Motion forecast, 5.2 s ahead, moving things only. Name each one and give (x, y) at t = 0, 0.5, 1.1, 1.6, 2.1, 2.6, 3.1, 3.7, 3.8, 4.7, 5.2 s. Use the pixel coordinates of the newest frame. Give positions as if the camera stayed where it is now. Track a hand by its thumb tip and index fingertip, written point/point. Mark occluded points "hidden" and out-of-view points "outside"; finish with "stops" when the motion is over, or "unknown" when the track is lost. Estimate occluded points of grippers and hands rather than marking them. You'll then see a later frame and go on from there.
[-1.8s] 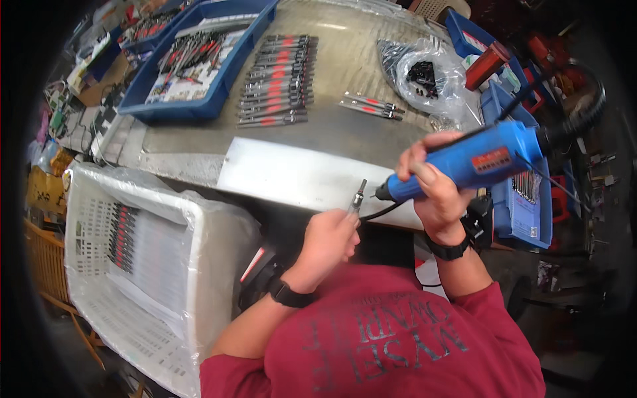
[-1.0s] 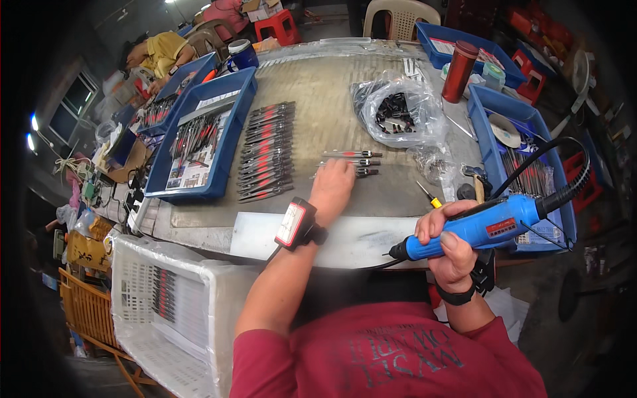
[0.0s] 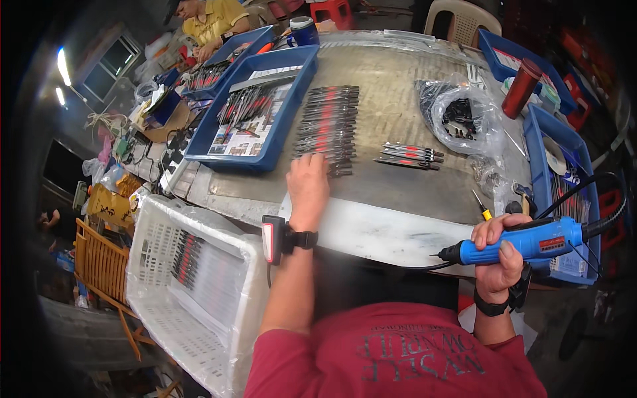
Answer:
blue electric screwdriver: (518, 244) (511, 241) (509, 239) (508, 239) (504, 242) (489, 242) (475, 239) (466, 236) (464, 236) (454, 225) (455, 222)
gray and red drawing compass: (332, 173) (330, 174) (330, 176) (362, 185) (391, 259) stops
left hand: (325, 166)/(322, 159) (326, 168)/(323, 159) (330, 168)/(325, 162) (356, 198)/(353, 183) (389, 270)/(390, 280) (393, 265)/(396, 277) stops
right hand: (505, 249)/(510, 215) (497, 247)/(504, 214) (494, 246)/(500, 214) (493, 245)/(501, 212) (489, 245)/(499, 211) (464, 251)/(475, 211) (440, 249)/(456, 206) (431, 247)/(447, 205) (423, 247)/(438, 207) (401, 241)/(416, 205) (404, 237)/(420, 198)

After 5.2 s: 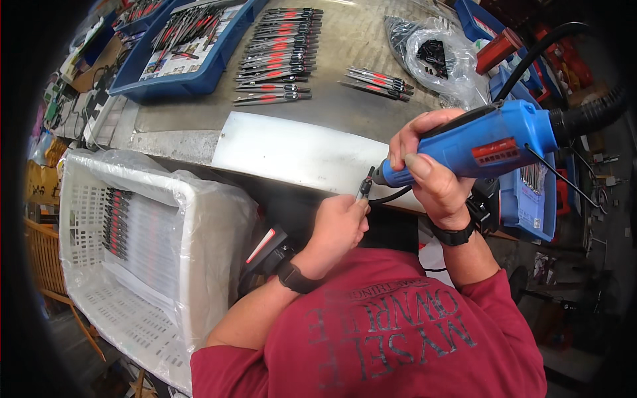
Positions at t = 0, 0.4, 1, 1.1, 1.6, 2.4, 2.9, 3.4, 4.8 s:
blue electric screwdriver: (470, 146) (469, 144) (447, 118) (439, 111) (484, 145) (519, 186) (516, 187) (513, 186) (506, 182)
gray and red drawing compass: (363, 192) (363, 192) (362, 196) (362, 197) (364, 191) (384, 95) (382, 100) (387, 94) (381, 90)
gray and red drawing compass: (270, 99) (270, 99) (270, 99) (270, 99) (270, 99) (270, 99) (270, 99) (270, 99) (319, 97)
left hand: (365, 201)/(367, 215) (365, 201)/(368, 215) (365, 204)/(367, 223) (364, 205)/(366, 224) (364, 200)/(367, 214) (374, 103)/(373, 96) (371, 101)/(373, 93) (375, 95)/(376, 90) (310, 107)/(307, 95)
right hand: (408, 159)/(422, 116) (408, 159)/(420, 115) (370, 147)/(384, 111) (359, 150)/(367, 119) (432, 149)/(448, 105) (503, 186)/(502, 155) (500, 186)/(501, 160) (497, 187)/(495, 157) (486, 185)/(491, 151)

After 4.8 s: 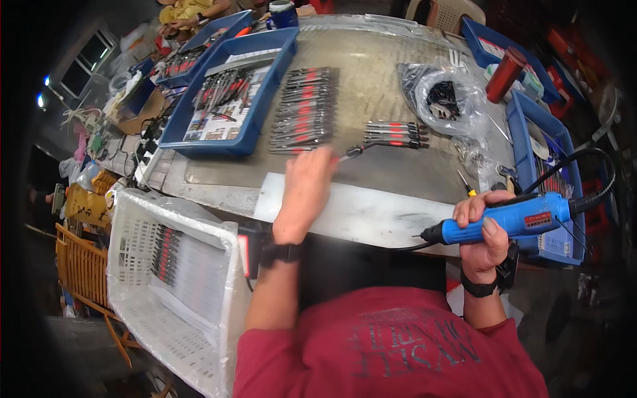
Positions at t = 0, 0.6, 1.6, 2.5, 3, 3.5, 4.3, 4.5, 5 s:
blue electric screwdriver: (506, 220) (496, 219) hidden (462, 215) (447, 196) (453, 200) (448, 200) (439, 189) (425, 184)
gray and red drawing compass: (338, 159) (382, 239) stops
left hand: (332, 167)/(329, 157) (380, 252)/(382, 263) (385, 247)/(387, 261) stops

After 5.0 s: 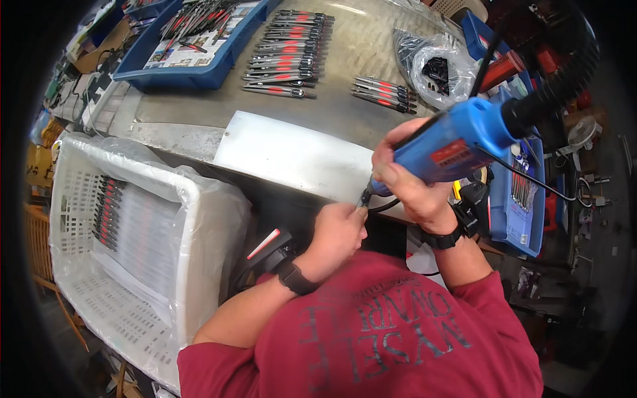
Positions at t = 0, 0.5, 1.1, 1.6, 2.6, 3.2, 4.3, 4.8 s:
blue electric screwdriver: (440, 147) (508, 192) (512, 203) (511, 204) (504, 198) (501, 198) (491, 193) (481, 187)
gray and red drawing compass: (363, 202) (365, 174) (382, 109) (388, 112) (382, 110) stops
gray and red drawing compass: (279, 91) (279, 91) (279, 91) (279, 91) (279, 91) (313, 94) (361, 198) (362, 199)
left hand: (365, 209)/(361, 228) (359, 186)/(357, 200) (375, 118)/(372, 110) (376, 114)/(381, 107) (277, 99)/(279, 89) (307, 105)/(306, 96) (357, 210)/(358, 223) (360, 211)/(361, 224)
right hand: (379, 168)/(396, 134) (483, 187)/(494, 155) (494, 197)/(506, 176) (495, 202)/(501, 179) (491, 201)/(498, 167) (486, 200)/(494, 166) (469, 197)/(475, 159) (451, 196)/(463, 150)

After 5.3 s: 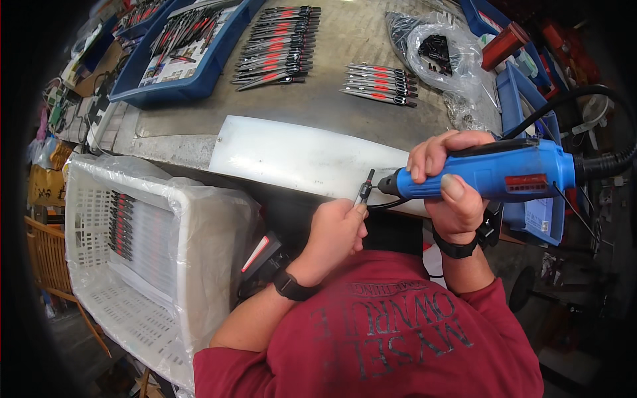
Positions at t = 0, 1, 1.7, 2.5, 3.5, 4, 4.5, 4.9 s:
blue electric screwdriver: (482, 172) (472, 155) (467, 149) (442, 121) (520, 186) (516, 187) (515, 188) (512, 183)
gray and red drawing compass: (363, 194) (363, 194) (362, 194) (362, 196) (373, 108) (389, 107) (379, 104) (379, 104)
left hand: (363, 206)/(365, 219) (365, 203)/(367, 219) (365, 203)/(368, 219) (365, 207)/(367, 226) (367, 114)/(360, 105) (372, 112)/(376, 107) (354, 91)/(350, 82) (275, 87)/(269, 74)
right hand: (441, 185)/(454, 133) (399, 173)/(414, 130) (399, 171)/(411, 124) (363, 153)/(379, 111) (491, 182)/(502, 150) (487, 185)/(499, 156) (492, 189)/(502, 160) (492, 187)/(496, 156)

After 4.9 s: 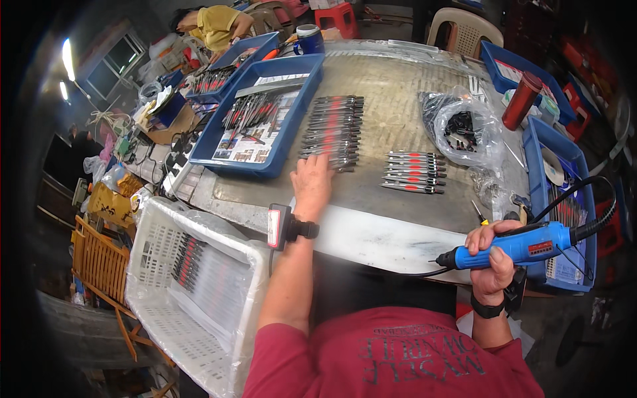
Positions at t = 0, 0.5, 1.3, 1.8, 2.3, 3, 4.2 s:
blue electric screwdriver: (513, 247) (508, 246) (503, 243) (483, 246) (477, 245) (467, 244) (452, 232)
gray and red drawing compass: (333, 167) (334, 167) (392, 263) (393, 261) (394, 262) hidden (396, 263)
left hand: (331, 172)/(325, 161) (330, 173)/(327, 161) (388, 274)/(389, 283) (393, 271)/(395, 283) (396, 271)/(397, 283) unknown
right hand: (493, 253)/(500, 225) (489, 251)/(496, 221) (480, 247)/(489, 216) (455, 257)/(468, 217) unknown

